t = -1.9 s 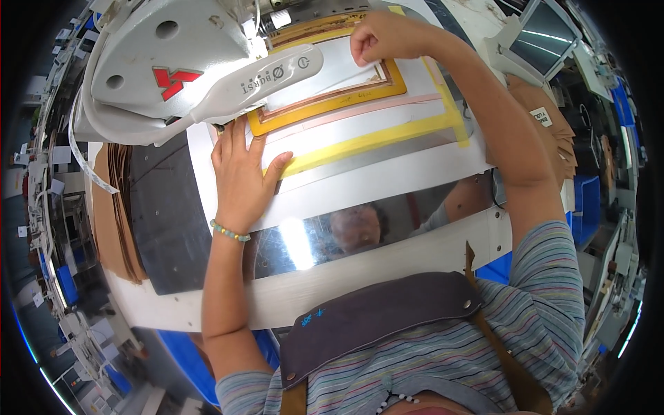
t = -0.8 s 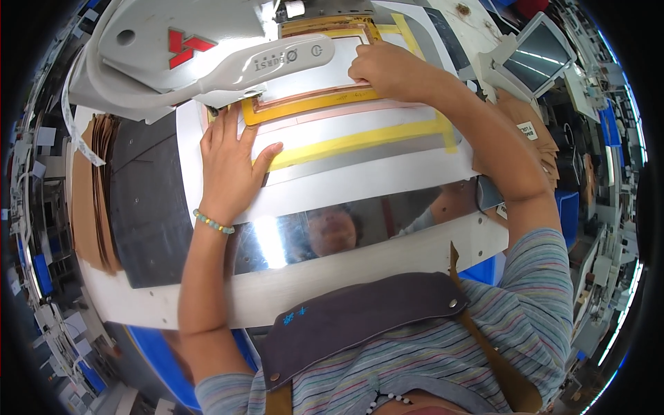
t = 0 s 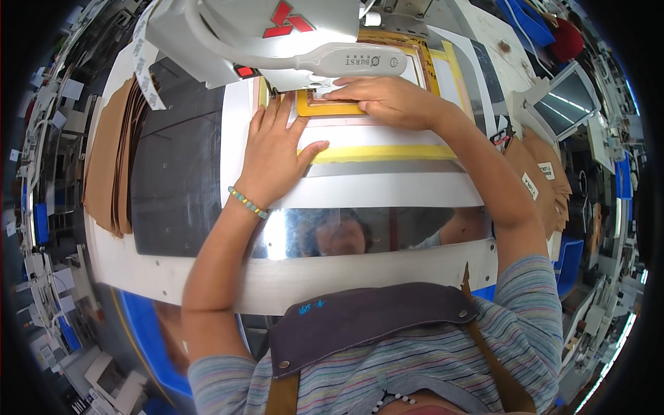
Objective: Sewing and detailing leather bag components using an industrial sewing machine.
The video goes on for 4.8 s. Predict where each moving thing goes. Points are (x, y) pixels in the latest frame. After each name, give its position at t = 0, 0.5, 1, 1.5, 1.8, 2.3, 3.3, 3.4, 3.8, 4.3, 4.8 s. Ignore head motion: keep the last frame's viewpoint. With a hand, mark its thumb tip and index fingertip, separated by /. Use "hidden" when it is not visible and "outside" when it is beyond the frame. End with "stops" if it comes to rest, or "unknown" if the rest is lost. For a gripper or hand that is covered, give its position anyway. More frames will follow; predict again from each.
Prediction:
large brown fabric panel: hidden (100, 162) (108, 145) (97, 128) (115, 146) (195, 156) (379, 87) (390, 81) (399, 84) (367, 85) (376, 86)
left hand: (323, 144)/(306, 107) (130, 118)/(120, 114) (119, 149)/(118, 148) (94, 137)/(93, 136) (153, 160)/(158, 139) (182, 223)/(181, 205) (268, 125)/(283, 108) (265, 130)/(278, 110) (273, 141)/(273, 111) (275, 142)/(269, 113) (273, 144)/(267, 119)
right hand: (362, 105)/(328, 97) (380, 131)/(364, 121) (367, 133)/(358, 127) (367, 129)/(357, 124) (366, 145)/(355, 137) (293, 152)/(283, 147) (457, 126)/(454, 117) (455, 133)/(454, 117) (448, 146)/(454, 119) (456, 143)/(458, 119) (455, 143)/(456, 118)

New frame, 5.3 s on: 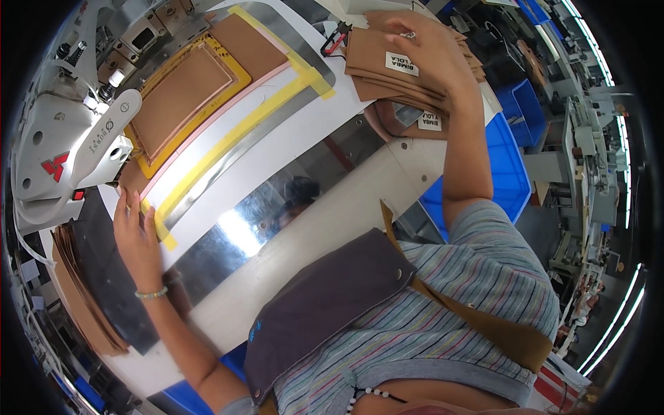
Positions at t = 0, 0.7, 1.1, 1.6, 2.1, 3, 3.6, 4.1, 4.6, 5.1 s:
brown pocket piece with white label: (400, 63) (192, 79) (177, 104) (172, 111) (163, 129) (178, 114) (184, 98) (181, 95) (182, 96) (188, 126)
left hand: (146, 211)/(134, 192) (133, 176)/(127, 164) (141, 160)/(142, 140) (140, 153)/(143, 130) (134, 144)/(137, 128) (123, 161)/(120, 150) (133, 161)/(132, 145) (134, 156)/(132, 139) (126, 157)/(126, 143) (123, 166)/(118, 155)
right hand: (390, 42)/(393, 31) (190, 68)/(189, 68) (175, 100)/(177, 96) (169, 102)/(169, 101) (154, 130)/(149, 128) (162, 133)/(150, 150) (168, 134)/(156, 149) (164, 132)/(153, 146) (166, 130)/(153, 143) (163, 126)/(152, 134)

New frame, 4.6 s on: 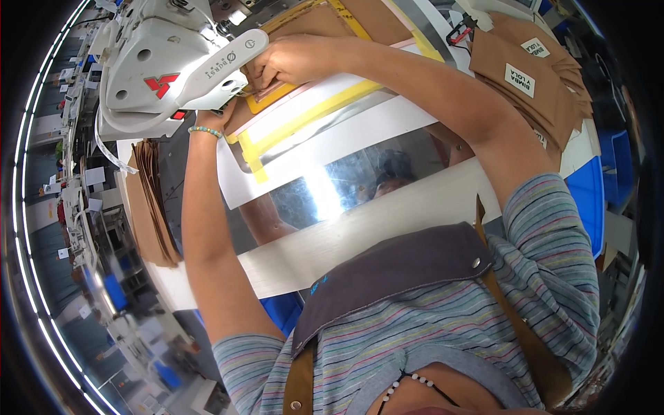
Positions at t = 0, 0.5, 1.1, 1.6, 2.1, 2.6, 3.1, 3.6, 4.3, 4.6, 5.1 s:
large brown fabric panel: (320, 31) (320, 31) (323, 99) (327, 92) (327, 93) (323, 94) (313, 100) (286, 113) (255, 134) (252, 135) (246, 136)
brown pocket piece with white label: (299, 47) (304, 76) (324, 94) (327, 91) (333, 91) (331, 91) (317, 97) (288, 108) (257, 128) (258, 124) (252, 130)
left hand: (230, 92)/(231, 79) (225, 99)/(222, 88) (240, 133)/(240, 118) (292, 127)/(288, 100) (299, 124)/(291, 95) (299, 122)/(287, 94) (314, 117)/(302, 90) (314, 118)/(301, 91) (286, 116)/(277, 94) (254, 138)/(250, 117) (279, 163)/(278, 135)
right hand: (280, 75)/(264, 84) (277, 71)/(264, 75) (289, 89)/(280, 93) (382, 67)/(358, 51) (383, 65)/(353, 50) (377, 60)/(351, 48) (366, 63)/(341, 56) (336, 77)/(313, 74) (333, 87)/(310, 85) (333, 104)/(308, 103) (317, 140)/(291, 141)

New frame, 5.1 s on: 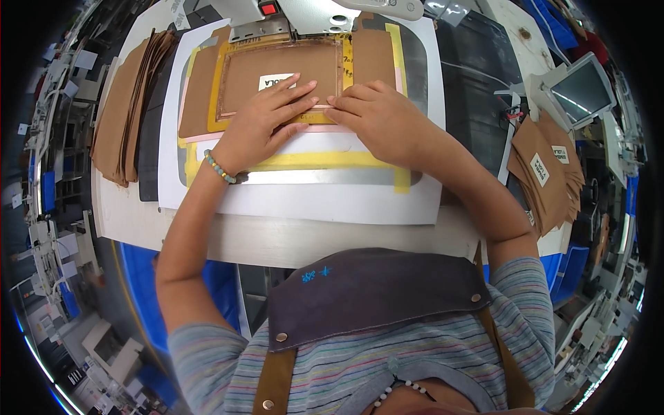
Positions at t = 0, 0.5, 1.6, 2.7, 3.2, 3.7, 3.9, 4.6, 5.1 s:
large brown fabric panel: (284, 81) (280, 78) (290, 39) (290, 41) (365, 39) (312, 69) (248, 138) (223, 163) (228, 160)
brown pocket piece with white label: (278, 81) (284, 76) (275, 40) (277, 43) (277, 43) (303, 78) (237, 157) (219, 182) (224, 178)
left hand: (300, 126)/(316, 99) (311, 126)/(325, 95) (314, 67)/(322, 49) (202, 62)/(199, 44) (274, 45)/(263, 46) (227, 113)/(213, 136) (172, 204)/(166, 224) (153, 215)/(150, 206) (156, 216)/(151, 225)
right hand: (355, 124)/(330, 111) (358, 124)/(330, 102) (368, 82)/(360, 74) (408, 234)/(394, 201) (366, 168)/(356, 151) (381, 144)/(372, 135) (383, 142)/(371, 132) (321, 197)/(297, 171) (421, 4)/outside

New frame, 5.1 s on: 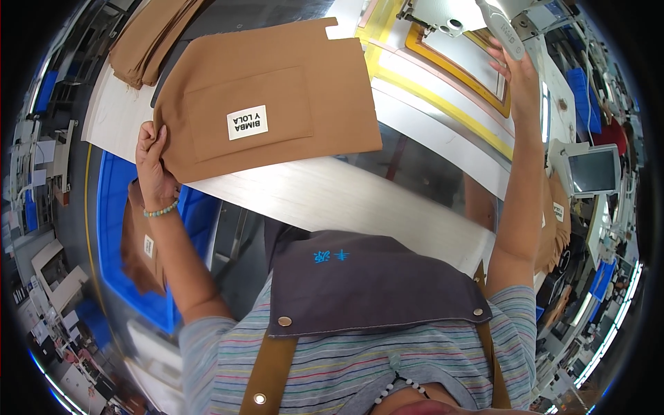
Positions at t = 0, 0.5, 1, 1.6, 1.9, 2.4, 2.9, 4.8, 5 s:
large brown fabric panel: (268, 99) (266, 98) (258, 100) (164, 137) (142, 226) (146, 226) (110, 238) hidden hidden
brown pocket piece with white label: (248, 118) (249, 118) (262, 114) (165, 153) (146, 228) (144, 235) hidden hidden hidden
left hand: (164, 129)/(154, 137) (161, 129)/(153, 139) (168, 126)/(160, 132) (105, 197)/(89, 190) (124, 265)/(111, 266) (164, 209)/(153, 200) (91, 257)/(95, 245) (542, 299)/(632, 248) (516, 146)/(545, 13)
right hand: (506, 48)/(497, 36) (519, 32)/(506, 21) (476, 54)/(467, 50) (388, 140)/(373, 106) (387, 141)/(372, 109) (403, 142)/(386, 113) (403, 139)/(384, 110) (535, 221)/(542, 212) (557, 262)/(564, 260)

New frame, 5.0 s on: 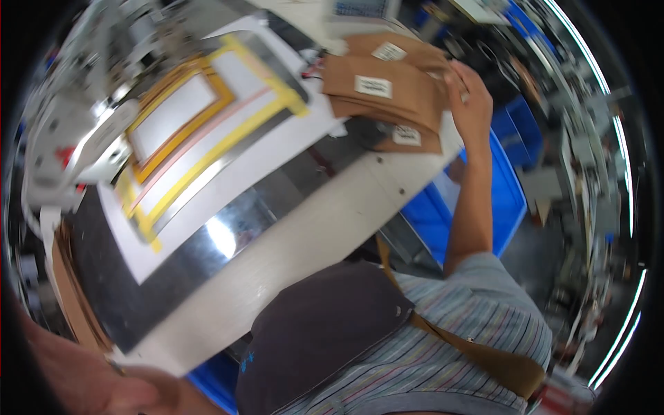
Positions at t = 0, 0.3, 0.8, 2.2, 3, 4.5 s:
stack of white backing strips: hidden (463, 202) (463, 202) (202, 183) (207, 187) (222, 166)
left hand: (91, 323)/(37, 262) (159, 259)/(161, 260) (161, 248)/(166, 252) (187, 211)/(146, 165) (182, 202)/(161, 175) (186, 207)/(164, 198)
right hand: (449, 80)/(453, 68) (469, 158)/(473, 166) (419, 168)/(428, 181) (210, 157)/(210, 154) (192, 168)/(189, 162) (197, 123)/(199, 120)

